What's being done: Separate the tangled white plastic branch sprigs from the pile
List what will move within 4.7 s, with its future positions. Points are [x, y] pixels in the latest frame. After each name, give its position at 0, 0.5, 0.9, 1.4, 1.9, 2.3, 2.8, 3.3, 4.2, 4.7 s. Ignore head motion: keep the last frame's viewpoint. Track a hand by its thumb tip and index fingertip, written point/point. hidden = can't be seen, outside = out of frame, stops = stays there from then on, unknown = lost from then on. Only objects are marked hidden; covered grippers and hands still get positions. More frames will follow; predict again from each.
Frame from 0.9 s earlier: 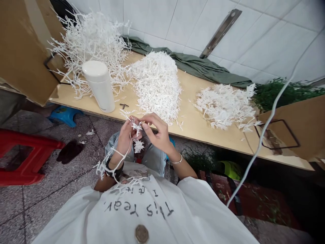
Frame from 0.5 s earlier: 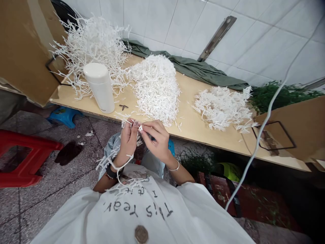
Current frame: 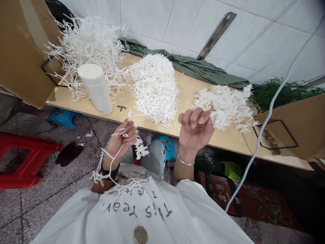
white plastic sprig cluster: [141, 147] [141, 147] [139, 147] [148, 144] [143, 145] [146, 151] [140, 145] [143, 146] [147, 146] [140, 128]
bare white plastic branch stem: [109, 163] [108, 162] [105, 165] [116, 162] hidden hidden hidden hidden hidden hidden
left hand: [130, 121]/[125, 134] [122, 115]/[123, 123] [114, 116]/[113, 129] [120, 121]/[131, 132] [137, 148]/[132, 130] [147, 138]/[143, 147] [148, 137]/[150, 135] [151, 141]/[147, 153] [154, 136]/[152, 149] [140, 128]/[142, 122]
right hand: [204, 114]/[193, 121] [156, 114]/[152, 110] [140, 135]/[135, 132] [162, 120]/[159, 128] [150, 129]/[154, 139] [149, 134]/[150, 126] [148, 131]/[152, 135] [161, 125]/[161, 145] [194, 102]/[182, 130] [150, 120]/[145, 130]

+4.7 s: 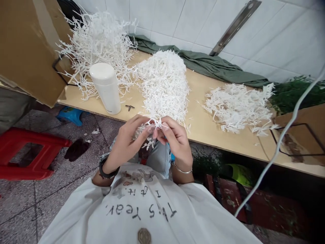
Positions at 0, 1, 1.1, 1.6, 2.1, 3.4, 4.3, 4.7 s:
white plastic sprig cluster: [153, 131] [147, 149] [145, 136] [155, 138] [145, 151] [153, 153] [168, 147] [145, 142]
left hand: [153, 132]/[155, 125] [143, 152]/[148, 153] [138, 141]/[140, 141] [153, 140]/[156, 141] [141, 151]/[146, 153] [147, 156]/[154, 158] [168, 155]/[181, 152] [141, 141]/[147, 139]
right hand: [165, 124]/[157, 134] [293, 98]/[236, 117] [242, 82]/[224, 83] [162, 138]/[173, 143] [296, 102]/[256, 129] [195, 133]/[190, 152] [198, 128]/[188, 146] [301, 94]/[278, 82]

